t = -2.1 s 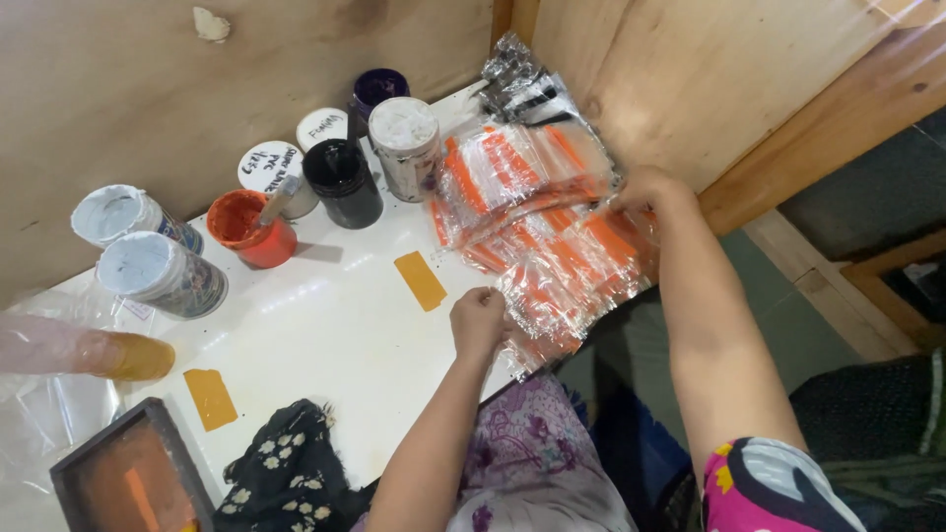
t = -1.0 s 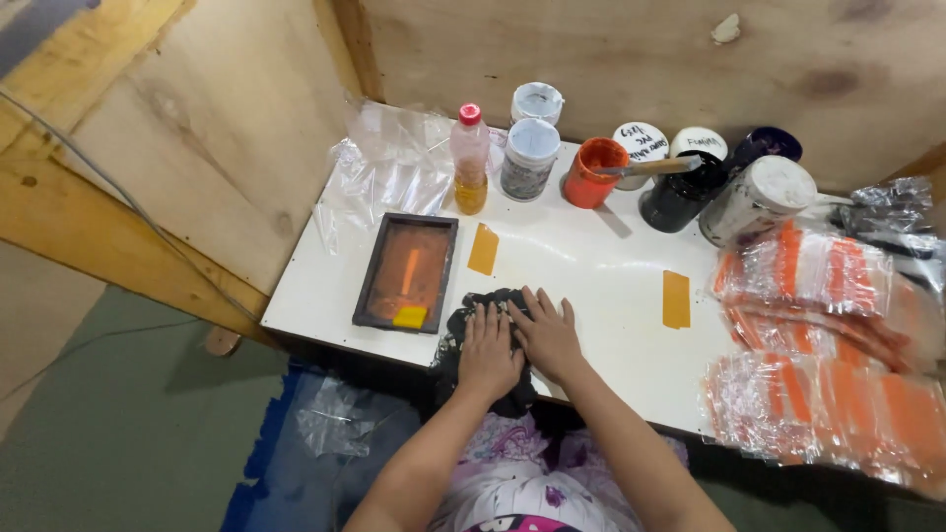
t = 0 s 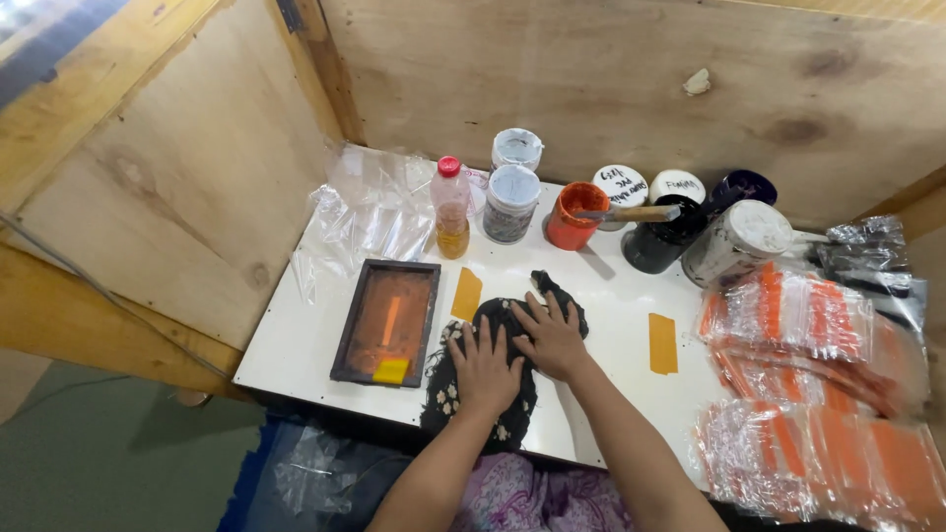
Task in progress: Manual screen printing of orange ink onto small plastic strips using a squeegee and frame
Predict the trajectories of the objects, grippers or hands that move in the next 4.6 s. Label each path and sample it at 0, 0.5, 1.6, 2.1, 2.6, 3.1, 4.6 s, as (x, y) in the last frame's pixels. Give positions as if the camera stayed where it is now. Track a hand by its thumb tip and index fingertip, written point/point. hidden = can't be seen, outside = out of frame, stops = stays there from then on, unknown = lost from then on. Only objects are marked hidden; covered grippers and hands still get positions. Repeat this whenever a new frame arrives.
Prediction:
black floral cloth rag: (500, 359) (522, 316) (549, 391) (539, 379) (539, 330) (544, 289) (547, 419)
left hand: (523, 358)/(502, 329) (548, 311)/(536, 278) (567, 395)/(546, 352) (556, 395)/(543, 354) (551, 346)/(548, 314) (556, 301)/(552, 269) (552, 431)/(526, 371)
right hand: (514, 339)/(513, 307) (553, 302)/(564, 277) (577, 399)/(597, 360) (557, 376)/(575, 344) (553, 332)/(558, 305) (560, 291)/(572, 266) (571, 421)/(600, 389)

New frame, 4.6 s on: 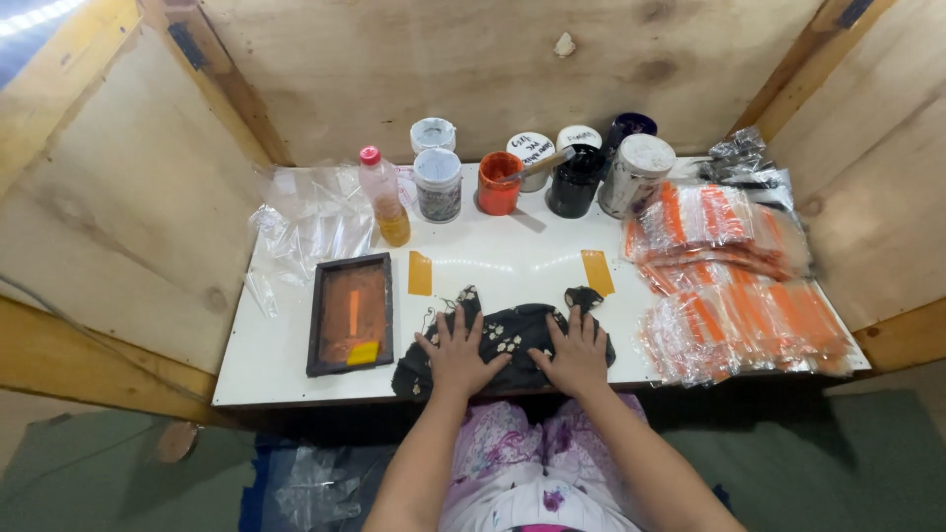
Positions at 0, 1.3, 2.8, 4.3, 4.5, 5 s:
black floral cloth rag: (506, 347) (496, 324) (471, 296) (467, 261) (475, 278) (471, 297)
left hand: (511, 355)/(480, 315) (522, 307)/(516, 323) (471, 323)/(458, 304) (468, 281)/(451, 264) (479, 308)/(462, 286) (486, 325)/(466, 287)
right hand: (530, 350)/(549, 318) (524, 294)/(528, 312) (475, 317)/(466, 299) (476, 275)/(476, 256) (478, 293)/(471, 281) (472, 296)/(489, 310)

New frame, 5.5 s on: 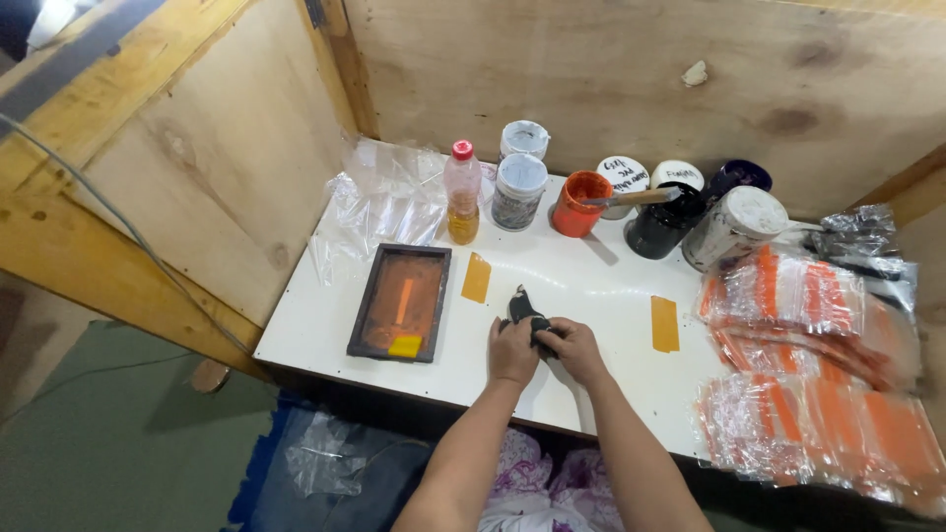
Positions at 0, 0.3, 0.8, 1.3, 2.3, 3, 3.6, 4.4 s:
black floral cloth rag: (528, 321) (537, 317) (517, 245) (525, 240) stops
clear plastic strip: hidden hidden hidden hidden (424, 221) (462, 237) (542, 286) (573, 328)
left hand: (534, 336)/(533, 327) (530, 321)/(531, 317) (484, 261)/(479, 253) (430, 229)/(428, 227) (421, 221)/(419, 230) (450, 225)/(448, 225) (498, 278)/(481, 273) (497, 282)/(509, 287)
right hand: (536, 333)/(537, 331) (546, 315)/(561, 314) (516, 279)/(522, 259) (452, 248)/(446, 236) (448, 244)/(445, 235) (473, 238)/(479, 231) (600, 294)/(604, 285) (628, 325)/(625, 326)

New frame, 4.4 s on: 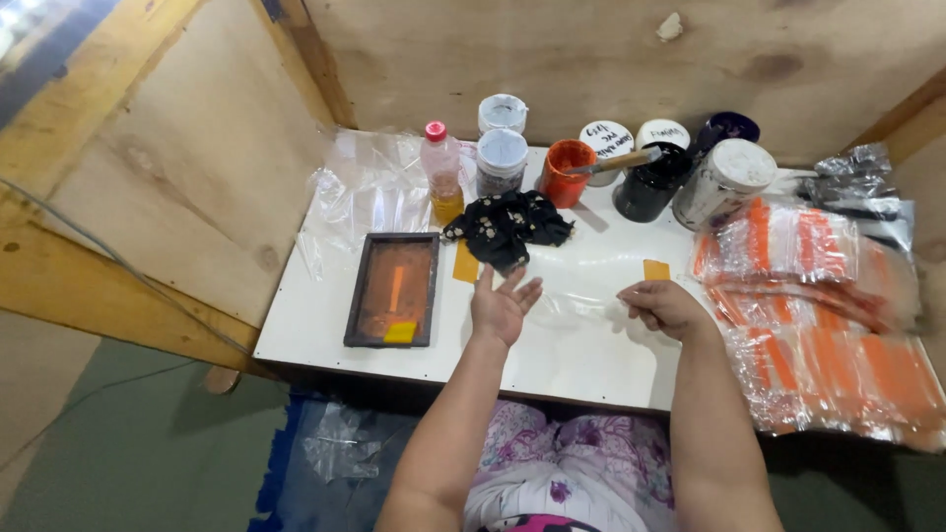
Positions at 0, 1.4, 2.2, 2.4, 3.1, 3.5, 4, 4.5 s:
black floral cloth rag: (507, 226) (534, 212) (531, 203) stops
clear plastic strip: (569, 303) (577, 249) (585, 247) (590, 242) (600, 270) (591, 277) (565, 268) (557, 253)
left hand: (487, 266)/(501, 268) (517, 215)/(519, 205) (558, 244)/(545, 220) (551, 231)/(537, 210) (543, 318)/(518, 303) (548, 329)/(520, 307) (535, 318)/(512, 301) (529, 309)/(502, 288)
right hand: (623, 296)/(621, 296) (618, 299)/(626, 294) (621, 299)/(632, 291) (620, 298)/(630, 292) (615, 316)/(625, 312) (616, 316)/(628, 306) (613, 310)/(628, 303) (606, 306)/(625, 297)

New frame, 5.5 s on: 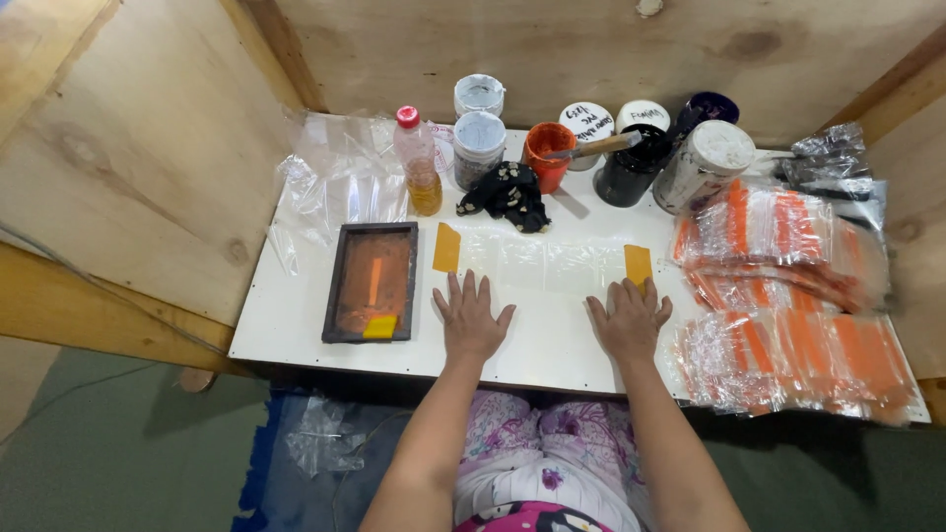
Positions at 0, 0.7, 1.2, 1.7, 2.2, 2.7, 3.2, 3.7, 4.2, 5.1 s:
dark wooden screen printing frame: (371, 281) (371, 281) (382, 292) (527, 281) (626, 268) (625, 275) (623, 277) stops
small yellow squeegee: (380, 325) (380, 325) (397, 335) (547, 328) (639, 314) (639, 322) (638, 322) (637, 325) (635, 325) (629, 313)
left hand: (513, 305)/(485, 282) (421, 277)/(407, 264) (348, 327)/(344, 321) (506, 324)/(483, 301) (590, 325)/(585, 284) (595, 327)/(588, 288) (596, 330)/(588, 295) (595, 334)/(587, 300) (592, 309)/(584, 275) (595, 329)/(587, 279)
right hand: (592, 297)/(612, 289) (546, 281)/(557, 269) (409, 325)/(420, 294) (576, 316)/(575, 293) (672, 307)/(672, 293) (674, 319)/(667, 305) (672, 315)/(663, 306) (667, 318)/(657, 311) (636, 331)/(643, 313) (636, 320)/(634, 310)

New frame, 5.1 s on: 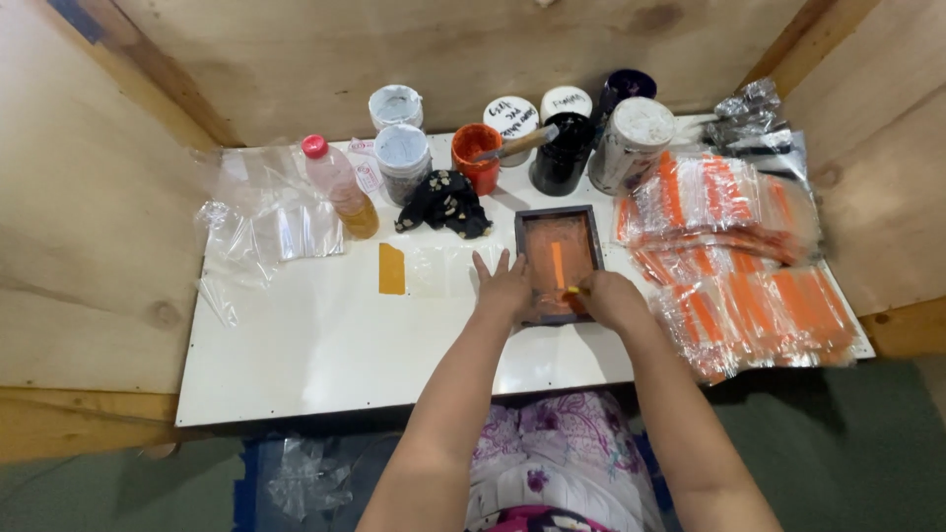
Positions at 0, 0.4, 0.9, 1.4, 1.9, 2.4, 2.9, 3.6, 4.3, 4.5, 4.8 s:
small yellow squeegee: (572, 294) (580, 283) (558, 293) (557, 244) (564, 266) (556, 264) (572, 296) (575, 248) (567, 265) (556, 235) (553, 239)
right hand: (580, 300)/(578, 290) (592, 292)/(589, 292) (563, 292)/(566, 297) (565, 250)/(566, 246) (572, 289)/(576, 282) (575, 267)/(566, 267) (576, 308)/(575, 295) (590, 251)/(585, 245) (585, 276)/(575, 267) (577, 228)/(572, 235) (569, 240)/(564, 246)

